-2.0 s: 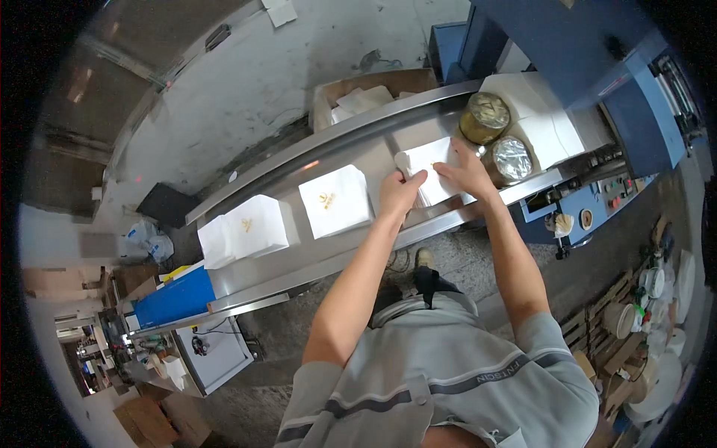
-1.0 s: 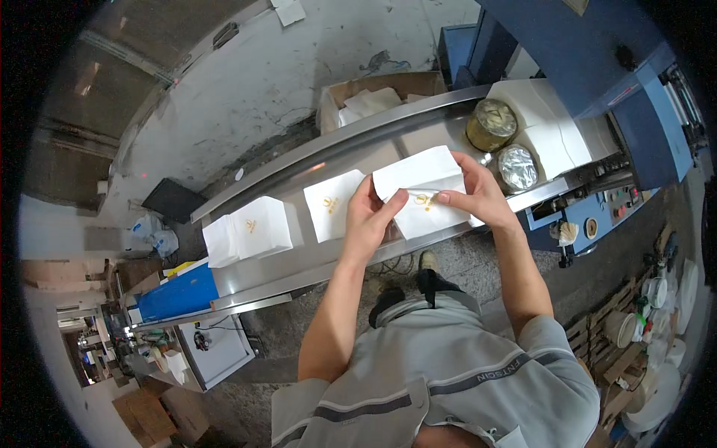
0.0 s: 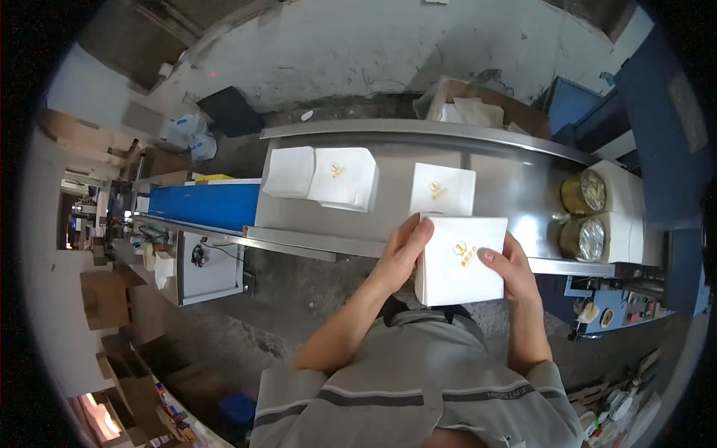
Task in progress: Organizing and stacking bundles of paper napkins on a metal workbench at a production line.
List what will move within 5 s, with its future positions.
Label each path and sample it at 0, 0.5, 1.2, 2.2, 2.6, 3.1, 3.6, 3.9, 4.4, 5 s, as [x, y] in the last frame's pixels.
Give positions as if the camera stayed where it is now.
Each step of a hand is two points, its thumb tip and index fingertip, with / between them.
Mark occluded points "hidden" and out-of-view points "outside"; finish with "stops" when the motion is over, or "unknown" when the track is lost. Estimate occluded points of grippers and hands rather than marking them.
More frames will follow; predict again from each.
stack of white napkins with gold logo: [462, 259] [338, 261] [342, 230] [356, 170] [355, 169] [357, 169] [362, 170] [349, 168] stops
left hand: [430, 219]/[442, 222] [321, 251]/[333, 235] [303, 214]/[324, 207] [303, 139]/[336, 153] [305, 137]/[336, 153] [318, 140]/[350, 153] [333, 145]/[351, 155] [337, 159]/[338, 146] [334, 172]/[342, 151] [328, 168]/[325, 150]
right hand: [484, 253]/[479, 230] [341, 259]/[352, 240] [349, 225]/[363, 209] [371, 165]/[385, 160] [367, 163]/[381, 158] [367, 163]/[383, 158] [381, 169]/[395, 173] [369, 180]/[384, 179] [367, 231]/[378, 211] [371, 237]/[383, 215]

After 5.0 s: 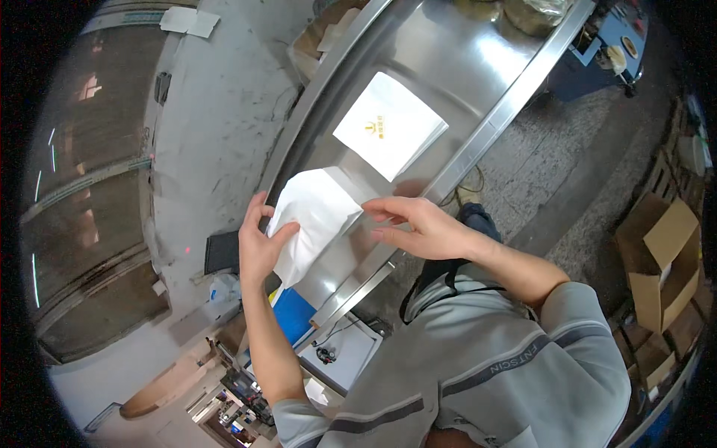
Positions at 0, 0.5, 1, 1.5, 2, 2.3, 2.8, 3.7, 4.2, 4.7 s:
thin bundle of white napkins with gold logo: [305, 218] [315, 275] [373, 279] [393, 263] [395, 263] [396, 263] [390, 257] [346, 292] [356, 296] [354, 301]
left hand: [296, 226]/[278, 218] [304, 287]/[290, 274] [318, 266]/[294, 235] unknown
right hand: [381, 236]/[369, 207] [372, 265]/[350, 212] [398, 290]/[376, 260] [415, 269]/[400, 248] [417, 269]/[404, 247] [418, 268]/[406, 247] [413, 259]/[397, 240] [354, 283]/[332, 281] [305, 267]/[306, 252] [305, 178]/[304, 157]

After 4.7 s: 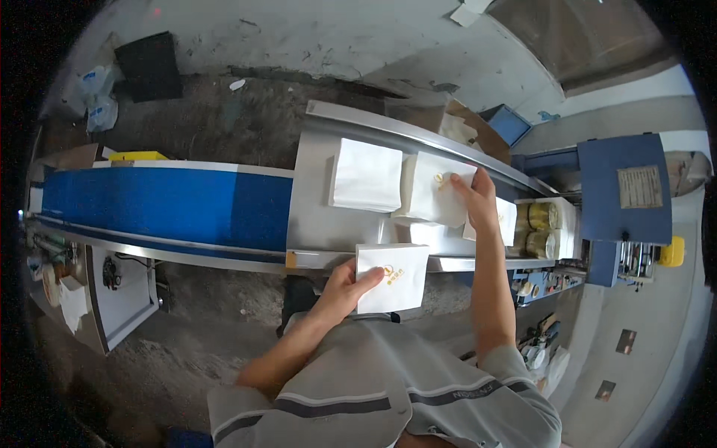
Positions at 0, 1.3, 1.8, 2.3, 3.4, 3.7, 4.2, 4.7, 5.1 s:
thick stack of white napkins with gold logo: [503, 221] [503, 221] [503, 221] [503, 221] [481, 213] [485, 217] [526, 216] [490, 219] [493, 224]
thin bundle of white napkins with gold logo: [391, 277] [383, 267] [383, 261] [424, 272] [523, 270] [522, 266] [521, 263] [516, 254] [515, 254]
left hand: [385, 271]/[387, 265] [373, 262]/[377, 257] [369, 257]/[372, 244] [421, 270]/[420, 259] [483, 217]/[468, 206] [487, 220]/[473, 209] [509, 228]/[518, 204] [492, 227]/[485, 190] [491, 240]/[496, 183]
right hand: [456, 177]/[461, 167] [420, 184]/[434, 154] [434, 246]/[408, 234] [447, 278]/[442, 259] [528, 281]/[528, 275] [527, 277]/[527, 271] [526, 274]/[526, 269] [524, 265]/[521, 258] [523, 265]/[519, 256]

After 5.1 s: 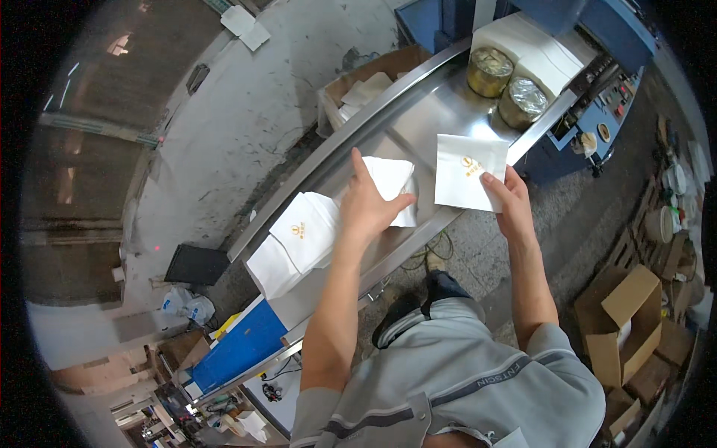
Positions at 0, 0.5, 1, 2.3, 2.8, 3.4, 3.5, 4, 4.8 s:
thick stack of white napkins with gold logo: [391, 188] [387, 180] [362, 157] [368, 215] [357, 207] [372, 222] [370, 228] [365, 235] [382, 211]
thin bundle of white napkins with gold logo: [470, 171] [470, 165] [482, 157] [425, 185] [423, 178] [423, 185] [420, 191] [404, 196] hidden
left hand: [412, 199]/[352, 154] [377, 173]/[341, 152] [331, 158]/[349, 147] [324, 218]/[346, 192] [325, 200]/[339, 179] [326, 219]/[353, 192] [328, 223]/[353, 195] [325, 232]/[349, 201] [347, 203]/[361, 185]
right hand: [490, 175]/[487, 162] [491, 167]/[483, 158] [502, 161]/[492, 151] [433, 198]/[434, 171] [426, 181]/[418, 171] [426, 195]/[417, 183] [425, 202]/[416, 190] [421, 221]/[407, 200] [439, 197]/[429, 184]

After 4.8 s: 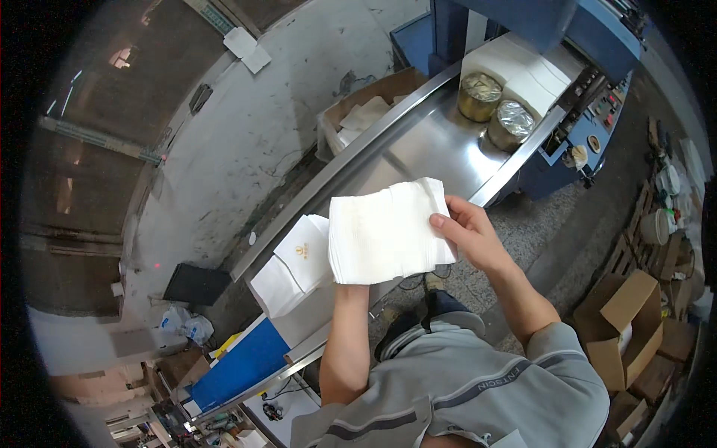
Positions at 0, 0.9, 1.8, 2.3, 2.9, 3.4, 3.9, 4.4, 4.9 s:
thick stack of white napkins with gold logo: [383, 233] [379, 225] [375, 234] [375, 233] [393, 198] [406, 184] [409, 185] stops
left hand: [349, 226]/[362, 208] [347, 223]/[377, 200] [346, 223]/[374, 199] [349, 224]/[374, 203] [369, 197]/[381, 190] [390, 191]/[392, 187] [400, 191]/[392, 188] [408, 189]/[392, 184] [398, 194]/[369, 185]
right hand: [436, 218]/[426, 207] [429, 212]/[420, 202] [419, 226]/[410, 214] [426, 221]/[414, 214] [425, 169]/[415, 182] [423, 159]/[433, 142] [414, 168]/[406, 144] [422, 164]/[418, 143] [422, 166]/[423, 150]

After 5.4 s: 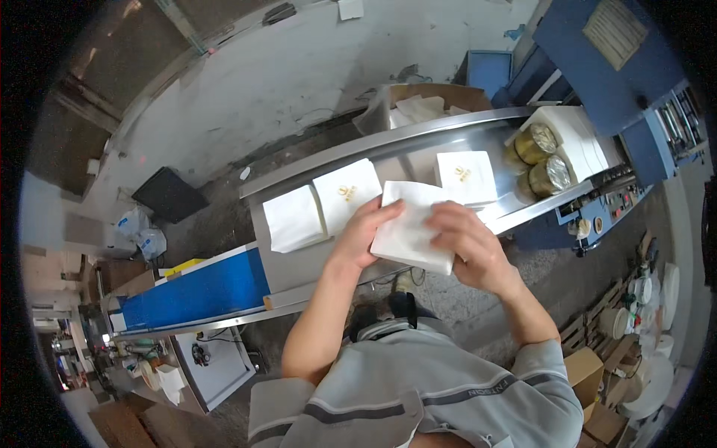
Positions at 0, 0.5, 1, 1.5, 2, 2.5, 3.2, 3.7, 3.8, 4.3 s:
thin bundle of white napkins: [416, 226] [338, 222] [293, 204] [297, 211] stops
left hand: [399, 199]/[413, 196] [324, 215]/[328, 199] [279, 215]/[274, 199] [280, 219]/[276, 205] [281, 220]/[280, 209] [278, 208]/[294, 207] [320, 223]/[306, 196] [311, 229]/[295, 203] [311, 233]/[297, 207] [321, 244]/[314, 221]
right hand: [457, 246]/[445, 234] [357, 224]/[357, 206] [314, 200]/[320, 174] [318, 205]/[321, 176] [318, 210]/[321, 179] [324, 216]/[324, 190] [479, 209]/[485, 188] [475, 207]/[473, 187] [477, 204]/[474, 188] [480, 200]/[476, 187]

